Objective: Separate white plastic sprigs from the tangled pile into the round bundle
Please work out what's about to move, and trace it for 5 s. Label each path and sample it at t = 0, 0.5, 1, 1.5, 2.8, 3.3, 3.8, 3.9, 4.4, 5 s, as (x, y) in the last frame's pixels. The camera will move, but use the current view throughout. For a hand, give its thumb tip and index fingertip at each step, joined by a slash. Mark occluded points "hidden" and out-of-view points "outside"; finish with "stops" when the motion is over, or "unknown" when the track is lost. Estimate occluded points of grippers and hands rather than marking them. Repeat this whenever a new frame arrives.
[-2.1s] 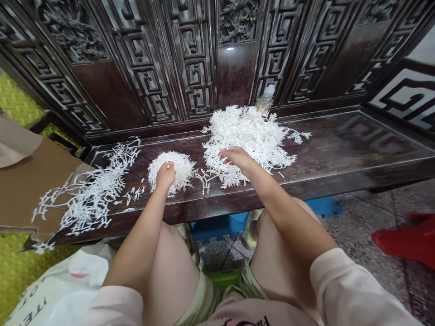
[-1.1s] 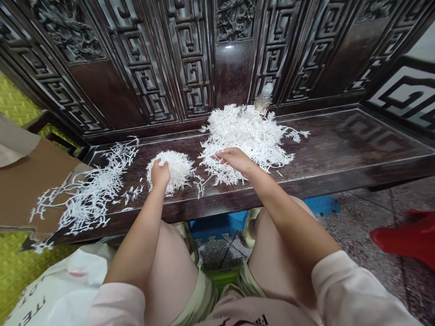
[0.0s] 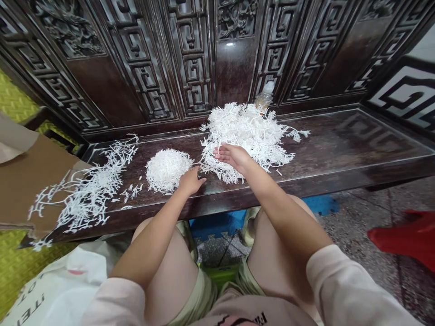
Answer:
white plastic branched stem, mostly stripped: (205, 166) (193, 152) (201, 149) (199, 146) (215, 160) (214, 160) (219, 156) (220, 155) (237, 154) (238, 159)
left hand: (205, 178)/(201, 168) (200, 170)/(193, 162) (195, 163)/(194, 168) (189, 158)/(188, 163) (210, 167)/(211, 163) (208, 164)/(211, 167) (202, 164)/(202, 170) (206, 165)/(205, 171) (168, 161)/(170, 165) (174, 168)/(174, 166)
right hand: (222, 143)/(218, 149) (224, 143)/(219, 147) (224, 146)/(220, 149) (214, 157)/(216, 156) (220, 143)/(224, 144) (219, 141)/(217, 150) (228, 138)/(224, 145) (232, 135)/(227, 141) (245, 139)/(241, 143) (225, 146)/(222, 145)

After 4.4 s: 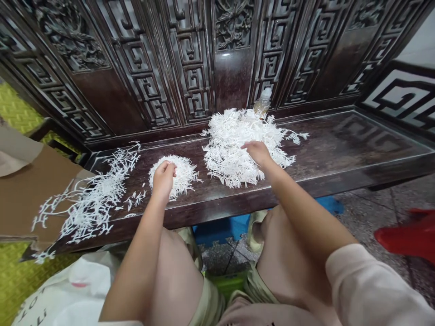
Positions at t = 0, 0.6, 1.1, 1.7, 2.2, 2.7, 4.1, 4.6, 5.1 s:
white plastic branched stem, mostly stripped: (239, 158) (241, 164) (248, 166) (211, 192) (209, 192) (207, 190) (213, 182) (148, 145) (52, 182)
left hand: (173, 167)/(175, 171) (177, 174)/(177, 171) (199, 168)/(198, 162) (210, 174)/(208, 179) (188, 163)/(190, 168) (179, 161)/(182, 165) (197, 167)/(198, 174) (135, 159)/(137, 157) (34, 167)/(33, 168)
right hand: (247, 144)/(243, 148) (228, 151)/(225, 150) (229, 151)/(226, 154) (203, 196)/(199, 200) (202, 219)/(202, 222) (201, 219)/(200, 218) (203, 211)/(206, 208) (209, 168)/(202, 158) (208, 181)/(210, 183)

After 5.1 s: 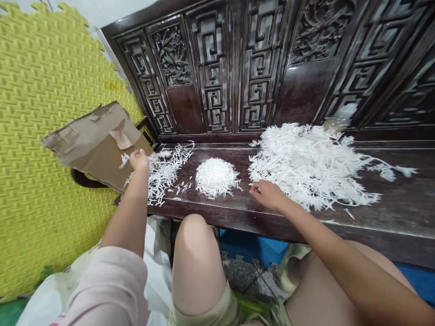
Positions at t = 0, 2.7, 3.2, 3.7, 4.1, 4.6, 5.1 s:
white plastic branch with leafy sprigs: hidden (281, 188) (255, 175) (231, 161) (228, 158) (211, 156) (200, 158)
tangled clump of white plastic sprigs: hidden (354, 201) (314, 182) (307, 183) (316, 171) (328, 153) hidden
left hand: (142, 149)/(141, 149) (277, 194)/(277, 181) (261, 179)/(264, 180) (241, 165)/(243, 163) (237, 161)/(238, 162) (219, 158)/(222, 160) (208, 159)/(211, 161)
right hand: (252, 191)/(254, 193) (300, 170)/(282, 177) (285, 164)/(275, 166) (288, 181)/(294, 178) unknown

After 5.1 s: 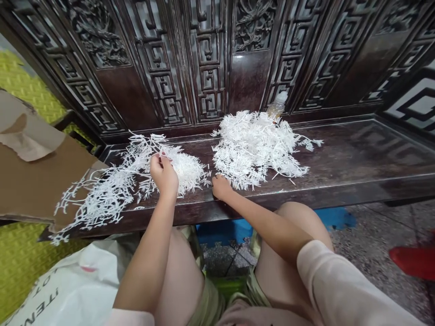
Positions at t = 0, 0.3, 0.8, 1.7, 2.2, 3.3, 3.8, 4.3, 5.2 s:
white plastic branch with leafy sprigs: (153, 156) (150, 156) (157, 155) (122, 161) (127, 162) (137, 159) (228, 173) (233, 170) (241, 180)
left hand: (163, 156)/(168, 157) (161, 157)/(167, 159) (170, 156)/(176, 160) (133, 166)/(139, 172) (141, 167)/(147, 173) (152, 166)/(158, 169) (223, 176)/(233, 184) (223, 160)/(228, 169) (226, 161)/(223, 174)
right hand: (215, 187)/(214, 182) (208, 186)/(201, 183) (220, 174)/(221, 170) (197, 168)/(199, 165) unknown

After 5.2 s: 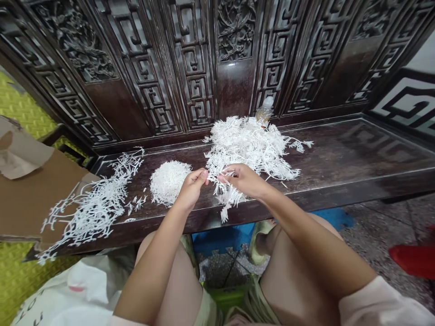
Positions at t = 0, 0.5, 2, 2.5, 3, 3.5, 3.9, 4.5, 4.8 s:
white plastic branch with leafy sprigs: (226, 188) (235, 188) (239, 164) (225, 179) (222, 180) (230, 171) (225, 175) (220, 177) (223, 173)
left hand: (210, 170)/(208, 183) (167, 173)/(169, 178) (200, 166)/(202, 179) (177, 168)/(176, 167) (217, 174)/(218, 181) (209, 174)/(210, 183) (178, 169)/(179, 172) (218, 177)/(211, 187) (215, 175)/(208, 187)
right hand: (216, 177)/(219, 182) (227, 171)/(228, 173) (241, 151)/(243, 153) (222, 167)/(223, 173) (218, 170)/(219, 173) (232, 160)/(230, 159) (223, 165)/(224, 169) (214, 168)/(216, 171) (222, 162)/(223, 164)

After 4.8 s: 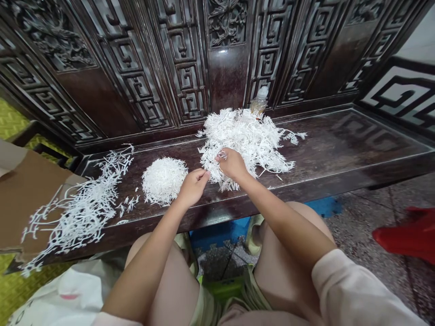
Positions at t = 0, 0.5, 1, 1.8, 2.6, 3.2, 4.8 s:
white plastic branch with leafy sprigs: (219, 168) (228, 161) (222, 169) (224, 170) (229, 166) (222, 170) (225, 168)
left hand: (210, 172)/(204, 185) (218, 178)/(211, 193) (166, 169)/(165, 172) (216, 176)/(211, 187) (172, 166)/(176, 167) (196, 167)/(198, 174) (211, 170)/(207, 170)
right hand: (218, 158)/(218, 160) (233, 149)/(231, 147) (216, 155)/(218, 159) (221, 155)/(222, 163) (228, 151)/(229, 157) (219, 154)/(221, 162) (221, 152)/(222, 160)

